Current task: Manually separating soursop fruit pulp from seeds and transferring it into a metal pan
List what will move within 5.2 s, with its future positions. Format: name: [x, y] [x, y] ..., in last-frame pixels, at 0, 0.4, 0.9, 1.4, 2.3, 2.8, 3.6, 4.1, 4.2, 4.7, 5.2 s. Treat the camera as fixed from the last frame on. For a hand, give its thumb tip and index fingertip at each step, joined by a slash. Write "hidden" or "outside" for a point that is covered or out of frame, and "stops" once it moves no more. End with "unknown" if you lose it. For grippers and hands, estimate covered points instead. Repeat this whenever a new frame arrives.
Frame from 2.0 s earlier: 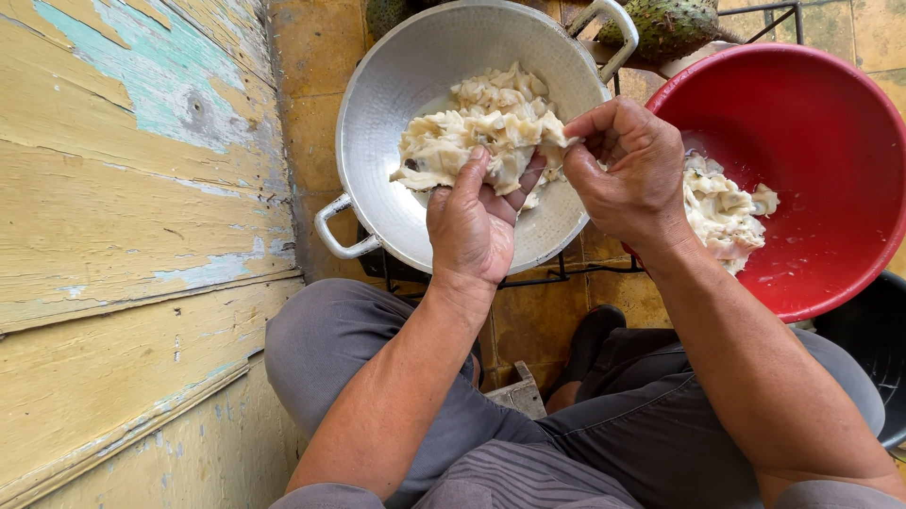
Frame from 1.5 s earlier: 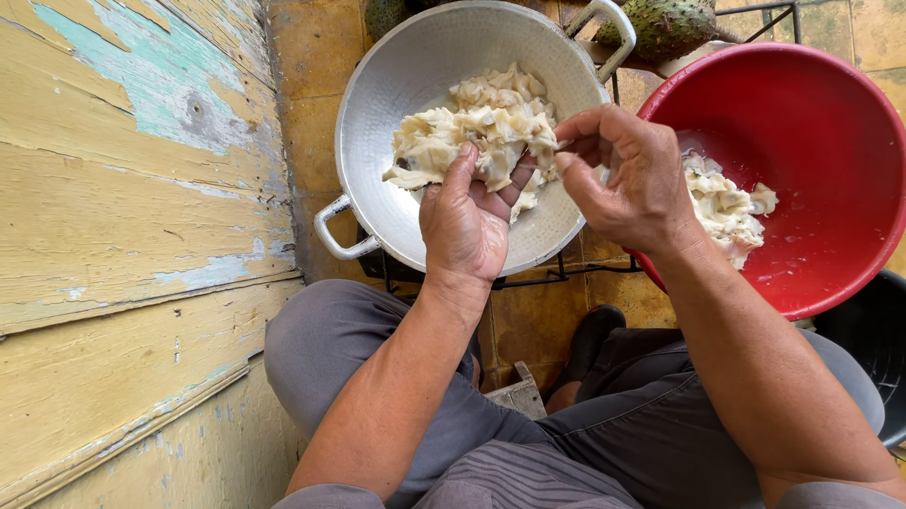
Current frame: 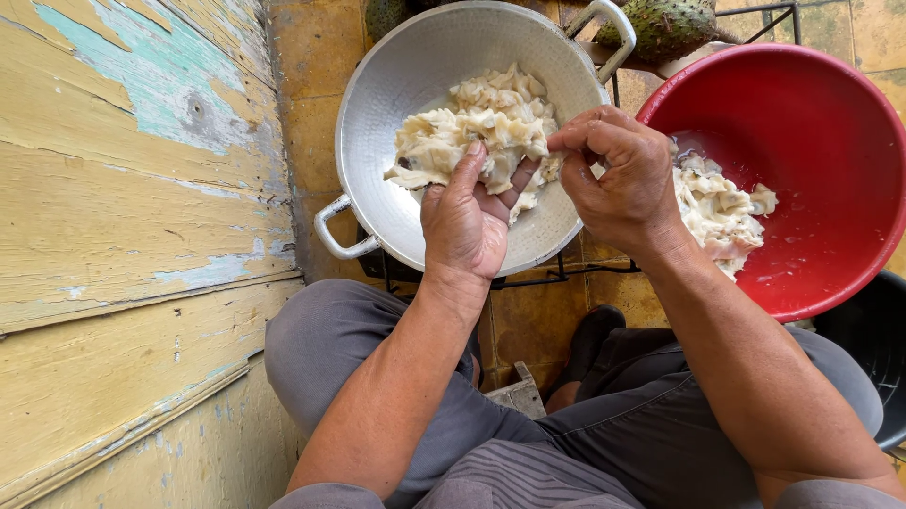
left hand: [476, 146]/[471, 128] [460, 144]/[457, 129] [475, 153]/[469, 140] [485, 154]/[480, 141] [474, 156]/[470, 138] [462, 149]/[461, 134] [486, 154]/[485, 143] [474, 154]/[471, 138] [474, 154]/[470, 137] [478, 155]/[473, 136] [461, 145]/[456, 127]
right hand: [575, 154]/[551, 149] [569, 161]/[549, 152] [538, 163]/[545, 134] [557, 155]/[557, 146] [556, 154]/[551, 157] [567, 148]/[562, 158] [549, 157]/[559, 143] [545, 159]/[554, 142] [539, 157]/[551, 134] [551, 156]/[556, 150] [567, 156]/[554, 154]

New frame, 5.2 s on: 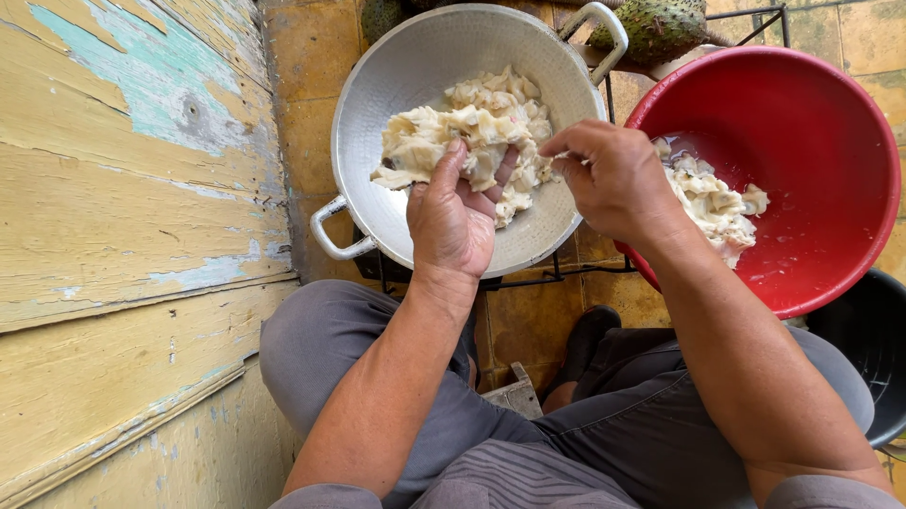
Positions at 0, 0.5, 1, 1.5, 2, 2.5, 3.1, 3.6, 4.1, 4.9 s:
chunk of white soursop pulp: [449, 143] [437, 144] [428, 141] [428, 139] [429, 140] [442, 141] [469, 144] [464, 146] stops
left hand: [456, 146]/[451, 128] [443, 140]/[440, 130] [434, 137]/[432, 128] [435, 143]/[429, 130] [436, 142]/[426, 126] [449, 145]/[456, 126] [473, 153]/[476, 131] [474, 149]/[471, 134] [473, 152]/[467, 132] [469, 153]/[462, 131]
right hand: [562, 157]/[549, 154] [526, 202]/[519, 219] [518, 208]/[521, 219] [514, 253]/[514, 254] [532, 262]/[529, 270] unknown

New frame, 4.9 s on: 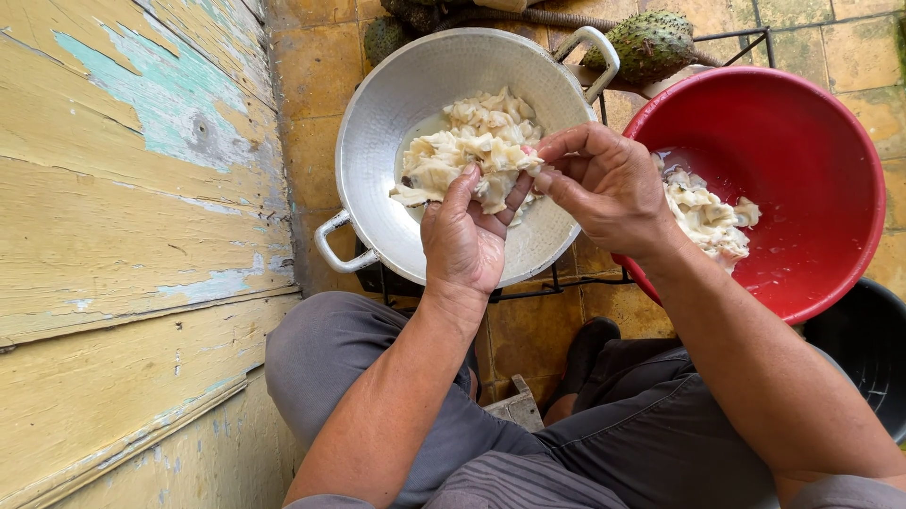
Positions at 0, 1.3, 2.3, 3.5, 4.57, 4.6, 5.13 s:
right hand: [544, 176]/[547, 161] [541, 175]/[543, 171] [551, 176]/[551, 164] [528, 181]/[541, 163] [529, 179]/[521, 164] [525, 179]/[520, 165] [529, 181]/[534, 170]

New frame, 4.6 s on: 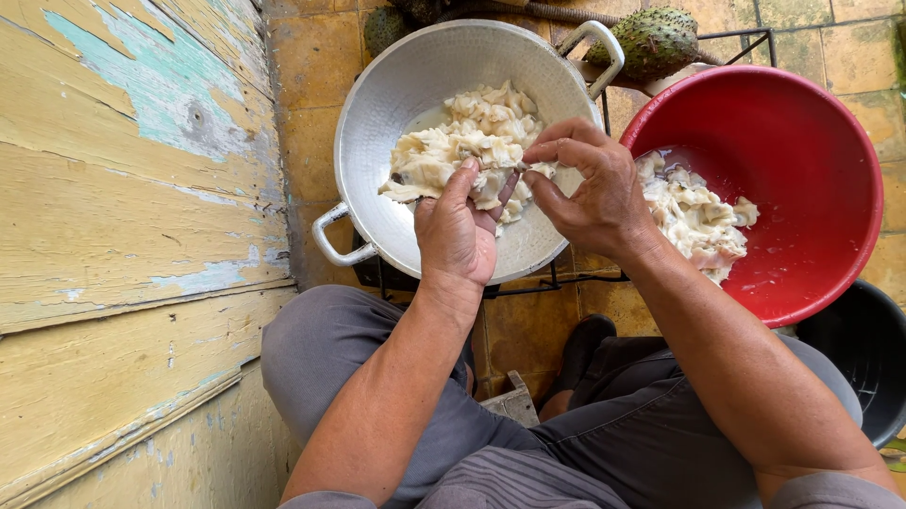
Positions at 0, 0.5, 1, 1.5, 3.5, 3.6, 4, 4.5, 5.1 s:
chunk of white soursop pulp: [453, 163] [463, 165] [457, 165] [447, 165] [473, 156] stops
left hand: [470, 164]/[457, 152] [482, 167]/[468, 157] [471, 170]/[457, 158] [464, 164]/[451, 154] [500, 173]/[480, 155] [502, 180]/[481, 152] [515, 186]/[501, 159] [515, 191]/[485, 160] [504, 179]/[485, 160]

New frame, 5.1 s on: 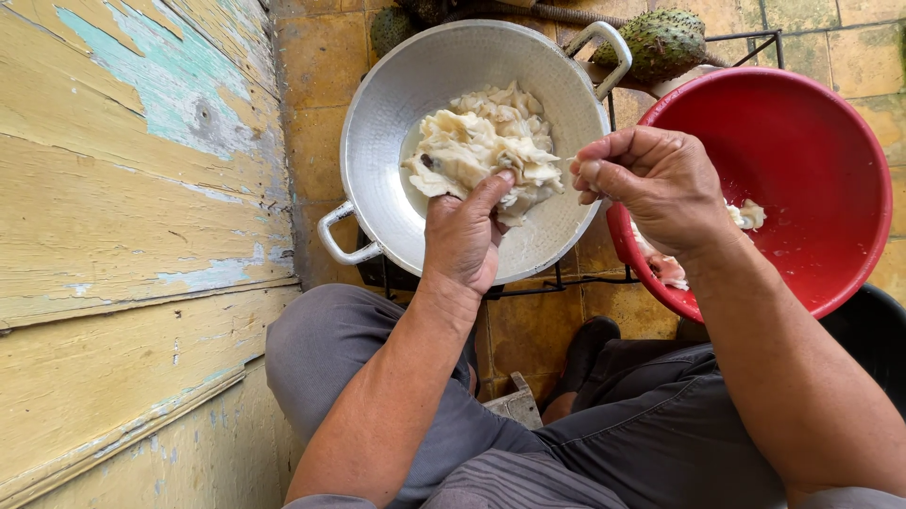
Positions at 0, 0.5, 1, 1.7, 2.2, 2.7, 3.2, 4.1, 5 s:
chunk of white soursop pulp: [481, 157] [474, 156] [464, 150] [471, 148] [483, 151] [487, 157] [468, 153] [474, 155] [461, 150]
left hand: [508, 177]/[489, 157] [506, 180]/[478, 156] [513, 186]/[471, 150] [521, 188]/[478, 145] [531, 197]/[492, 148] [522, 194]/[500, 159] [505, 189]/[474, 150] [504, 178]/[483, 153] [507, 188]/[474, 154]
right hand: [585, 167]/[587, 158] [580, 171]/[581, 151] [561, 165]/[561, 150] [581, 158]/[567, 168] [560, 172]/[557, 164] [569, 174]/[571, 164] [588, 159]/[585, 149] [570, 163]/[556, 175] [557, 148]/[553, 149]

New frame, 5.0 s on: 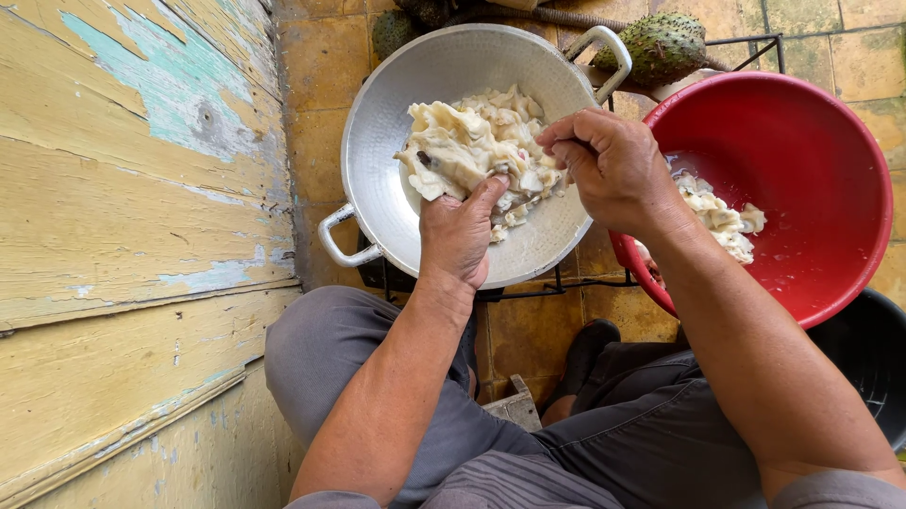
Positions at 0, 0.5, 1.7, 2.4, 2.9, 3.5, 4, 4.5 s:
chunk of white soursop pulp: [462, 151] [473, 151] [481, 153] [485, 155] [460, 149] [453, 150] [468, 154] [477, 155]
left hand: [508, 189]/[474, 155] [519, 195]/[484, 155] [517, 194]/[486, 156] [532, 202]/[491, 154] [502, 186]/[463, 154] [493, 164]/[456, 148] [506, 171]/[466, 151] [514, 182]/[476, 159]
right hand: [557, 149]/[553, 150] [543, 179]/[536, 162] [578, 166]/[573, 150] [552, 182]/[550, 167] [570, 160]/[559, 153] [581, 154]/[555, 152] [538, 179]/[540, 170] [543, 183]/[540, 170]

